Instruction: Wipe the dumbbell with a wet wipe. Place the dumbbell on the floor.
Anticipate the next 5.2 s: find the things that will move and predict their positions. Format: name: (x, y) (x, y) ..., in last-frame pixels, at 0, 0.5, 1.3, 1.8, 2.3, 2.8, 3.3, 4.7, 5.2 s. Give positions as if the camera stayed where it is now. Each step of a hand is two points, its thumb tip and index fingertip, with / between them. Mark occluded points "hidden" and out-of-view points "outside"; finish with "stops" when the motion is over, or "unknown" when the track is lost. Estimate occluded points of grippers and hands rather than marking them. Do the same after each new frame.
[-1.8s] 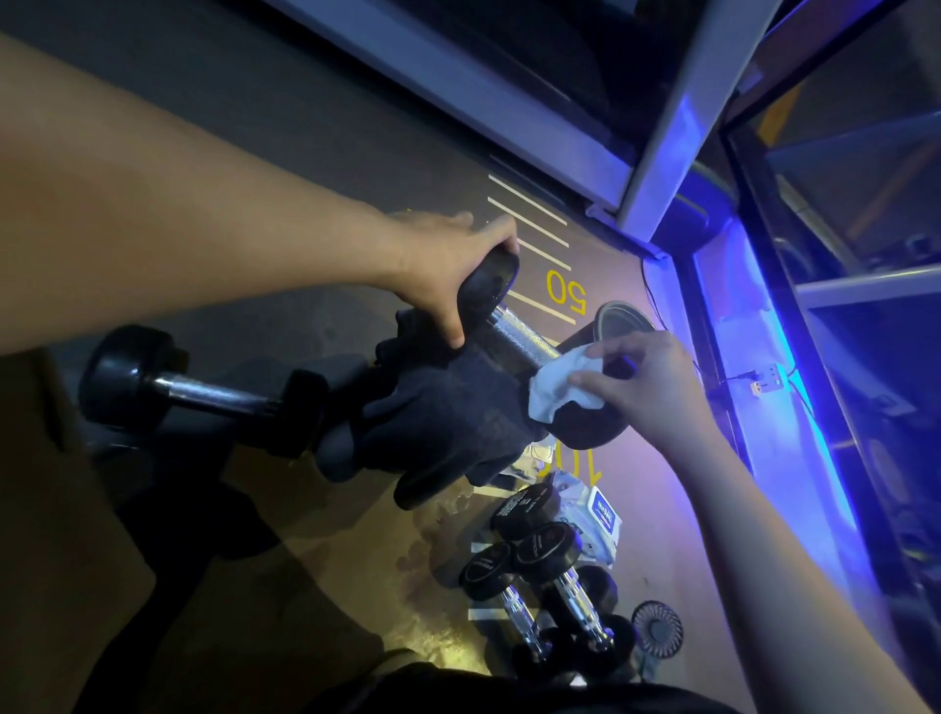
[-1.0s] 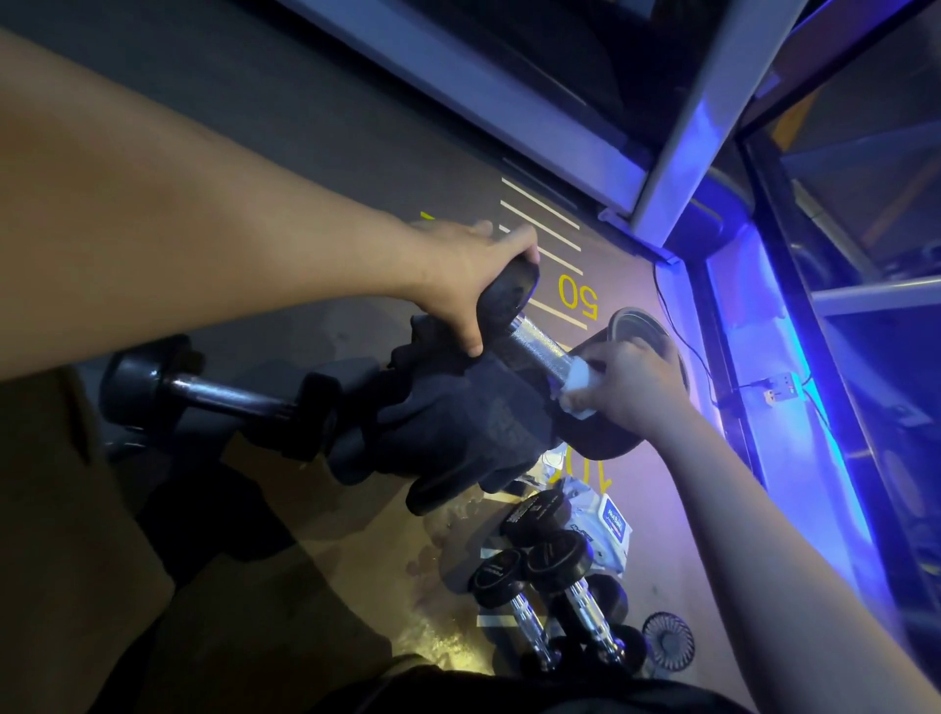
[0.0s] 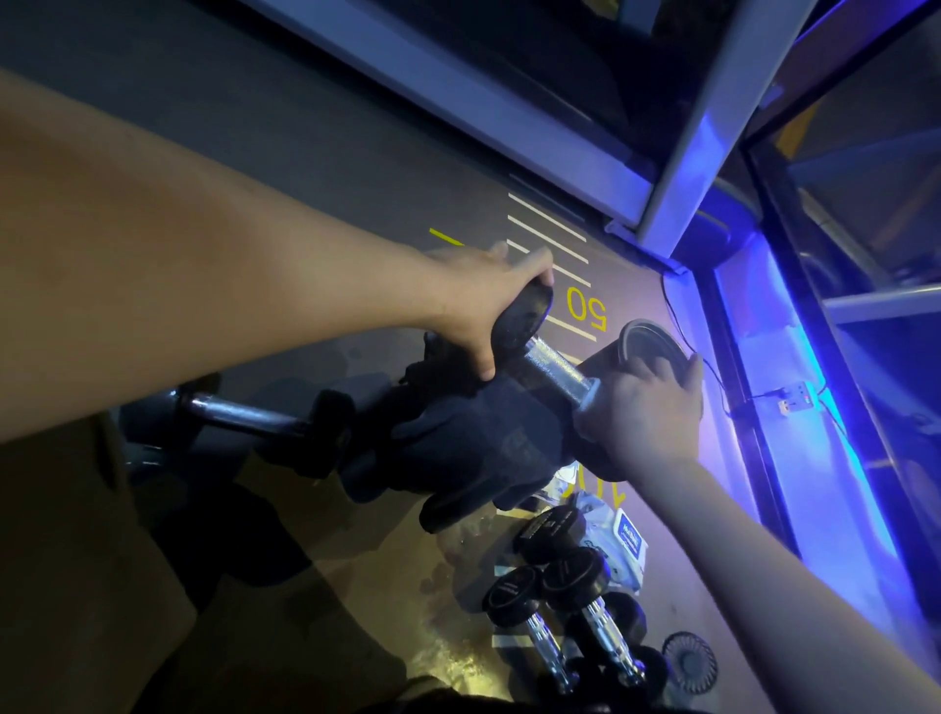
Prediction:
black dumbbell with chrome handle: (559, 372) (563, 375) (563, 379) (562, 377) (554, 376) (544, 366) (539, 371) (272, 325) (276, 322)
white wet wipe: (591, 395) (582, 413) (581, 416) (598, 405) (617, 406) (623, 399) (624, 405) (319, 312) (328, 310)
left hand: (482, 384)/(532, 284) (487, 378)/(536, 279) (477, 386)/(532, 286) (480, 384)/(531, 284) (549, 352)/(543, 286) (558, 358)/(556, 279) (531, 354)/(555, 287) (219, 301)/(229, 247) (217, 322)/(168, 242)
right hand: (595, 410)/(611, 408) (595, 441)/(588, 417) (592, 440)/(588, 417) (572, 418)/(604, 399) (604, 428)/(621, 388) (610, 423)/(632, 375) (607, 424)/(634, 378) (313, 326)/(326, 300) (322, 312)/(332, 308)

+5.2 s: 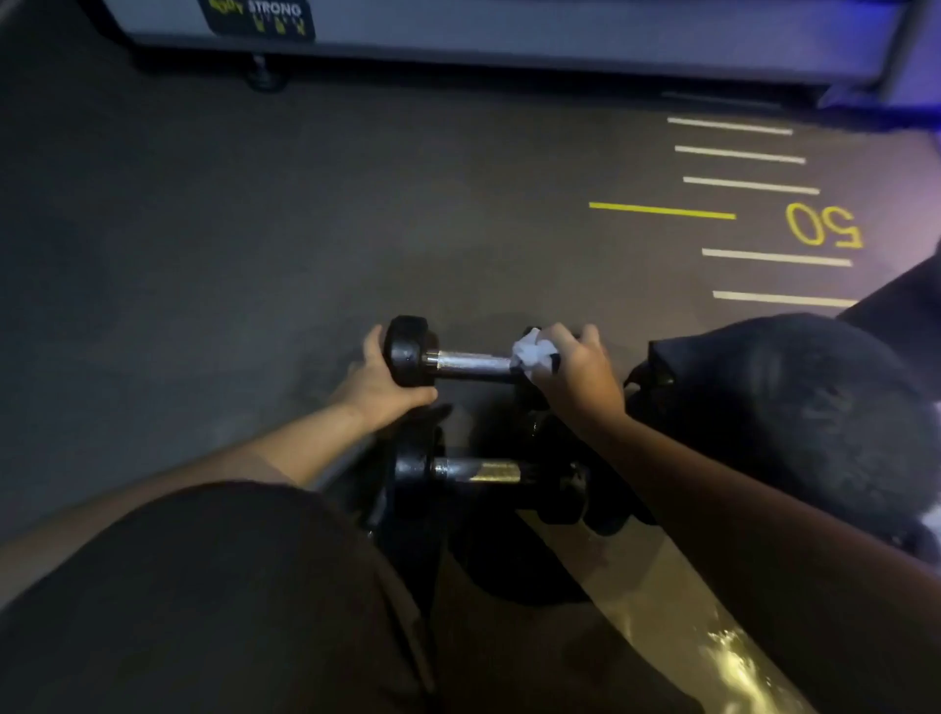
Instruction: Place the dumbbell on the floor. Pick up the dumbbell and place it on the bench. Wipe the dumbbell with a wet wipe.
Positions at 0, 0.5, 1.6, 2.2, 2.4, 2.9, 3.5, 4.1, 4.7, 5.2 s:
black dumbbell with chrome handle: (473, 364) (492, 375) stops
black dumbbell with chrome handle: (482, 471) (483, 472) (473, 443) outside outside (905, 359) (899, 360) (914, 358) (922, 322) outside
white wet wipe: (534, 350) (555, 461) (563, 446) outside outside outside outside outside outside outside
left hand: (435, 391)/(374, 324) (465, 491)/(431, 419) (428, 457)/(446, 390) outside outside (903, 339)/outside (888, 433)/(869, 221) (885, 396)/(907, 215) outside outside
right hand: (530, 356)/(536, 346) (563, 476)/(572, 447) (560, 475)/(578, 408) outside outside outside outside outside outside outside

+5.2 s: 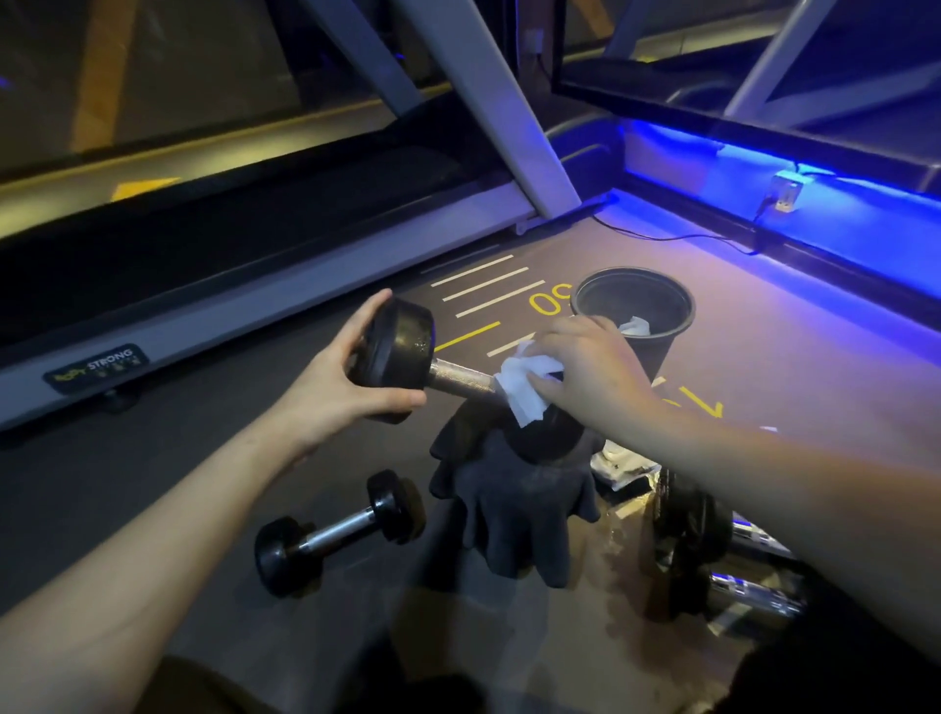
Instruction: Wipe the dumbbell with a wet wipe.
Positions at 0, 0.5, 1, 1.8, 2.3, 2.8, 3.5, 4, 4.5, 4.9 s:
black dumbbell with chrome handle: (466, 381) (459, 380) (459, 378) (462, 384) (469, 383) (477, 385) (471, 391) (476, 390) stops
white wet wipe: (525, 384) (475, 350) (476, 371) (469, 397) hidden hidden hidden (429, 382) (437, 386) (443, 383)
left hand: (424, 407)/(399, 290) (420, 401)/(394, 290) (421, 404)/(394, 292) (422, 410)/(400, 294) (415, 412)/(399, 295) (422, 426)/(411, 299) (415, 435)/(398, 311) (419, 434)/(404, 309) (428, 437)/(414, 306) (425, 427)/(413, 304)
right hand: (541, 372)/(531, 360) (475, 334)/(457, 319) (456, 397)/(454, 356) (446, 394)/(447, 356) (426, 388)/(440, 379) (436, 395)/(452, 393) (428, 391)/(436, 391) (436, 406)/(450, 402) (447, 417)/(447, 418) (455, 416)/(454, 411)

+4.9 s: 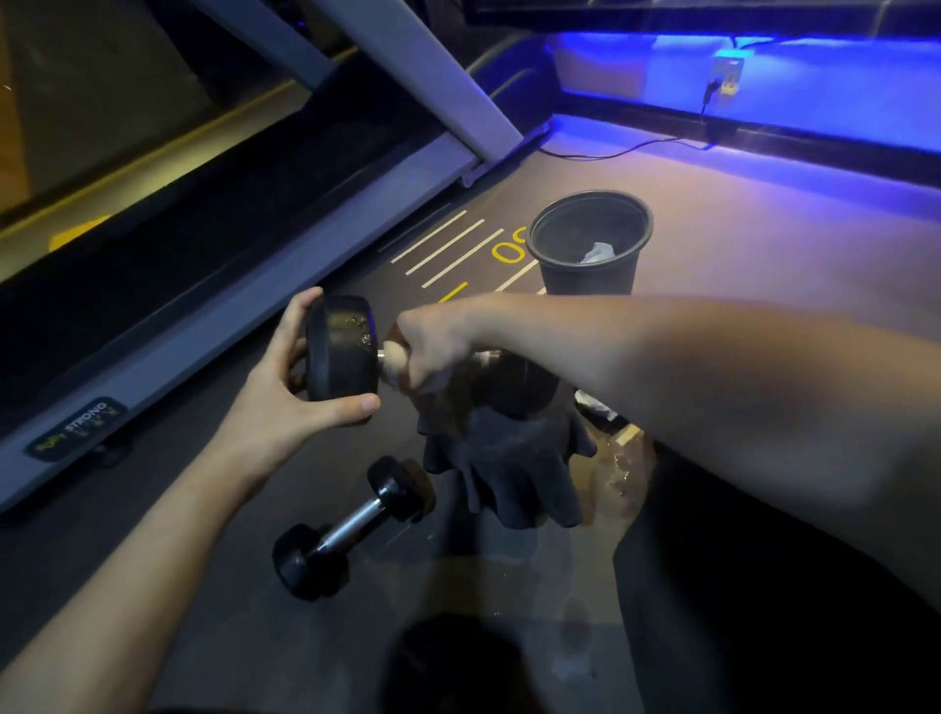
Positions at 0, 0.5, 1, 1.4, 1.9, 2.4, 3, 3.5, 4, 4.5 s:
white wet wipe: (394, 361) (422, 360) (458, 369) (462, 372) (488, 375) (488, 372) (497, 381) (489, 384) (500, 380) (491, 388)
left hand: (376, 411)/(330, 287) (370, 411)/(327, 292) (371, 412)/(323, 293) (369, 408)/(322, 292) (371, 411)/(322, 292) (380, 408)/(324, 298) (396, 410)/(339, 287) (401, 416)/(342, 289) (395, 404)/(341, 282) (395, 400)/(336, 285)
right hand: (416, 391)/(413, 386) (433, 379)/(431, 365) (487, 386)/(481, 339) (430, 360)/(447, 321) (479, 379)/(474, 353) (479, 391)/(480, 360) (495, 388)/(491, 369) (483, 384)/(488, 355) (496, 384)/(493, 365) (486, 377)/(481, 358)

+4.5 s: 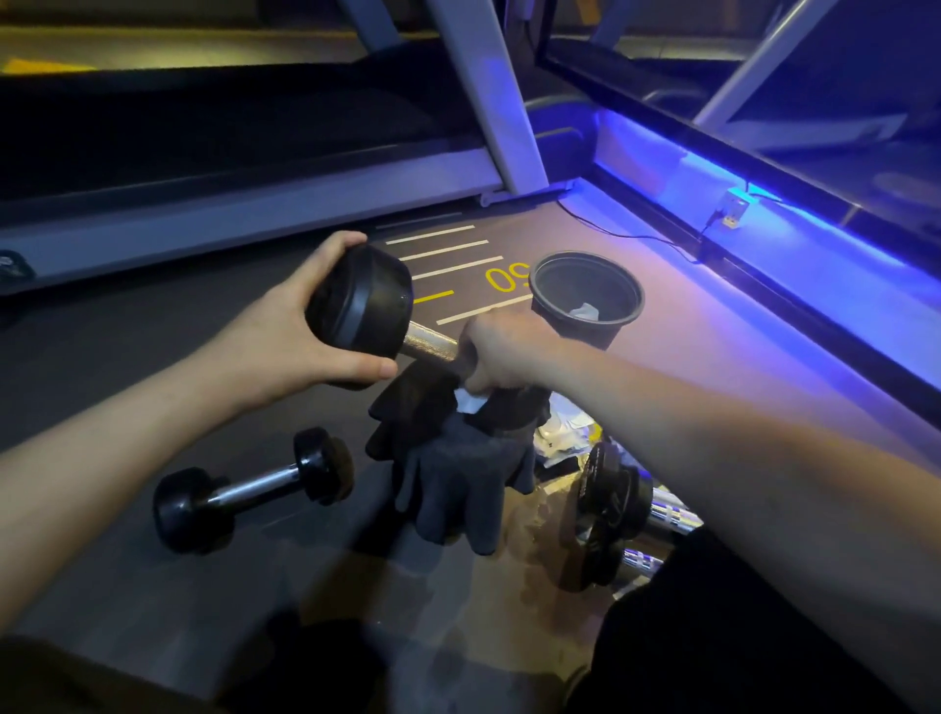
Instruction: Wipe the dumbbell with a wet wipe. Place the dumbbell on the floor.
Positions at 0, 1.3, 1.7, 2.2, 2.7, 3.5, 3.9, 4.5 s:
black dumbbell with chrome handle: (434, 346) (436, 365) (411, 364) (385, 395) (272, 413) (231, 570) (254, 561) (253, 561)
white wet wipe: (470, 397) (512, 364) (493, 355) (461, 367) (373, 373) (306, 519) (315, 529) (313, 530)
left hand: (393, 374)/(380, 239) (390, 394)/(353, 231) (378, 334)/(310, 249) (323, 386)/(296, 340) (199, 422)/(160, 358) (175, 610)/(153, 554) (206, 596)/(180, 552) (192, 522)/(178, 482)
right hand: (471, 385)/(470, 366) (503, 375)/(485, 332) (483, 369)/(472, 349) (447, 382)/(480, 349) (350, 395)/(376, 349) (291, 556)/(320, 500) (308, 542)/(326, 503) (315, 518)/(320, 519)

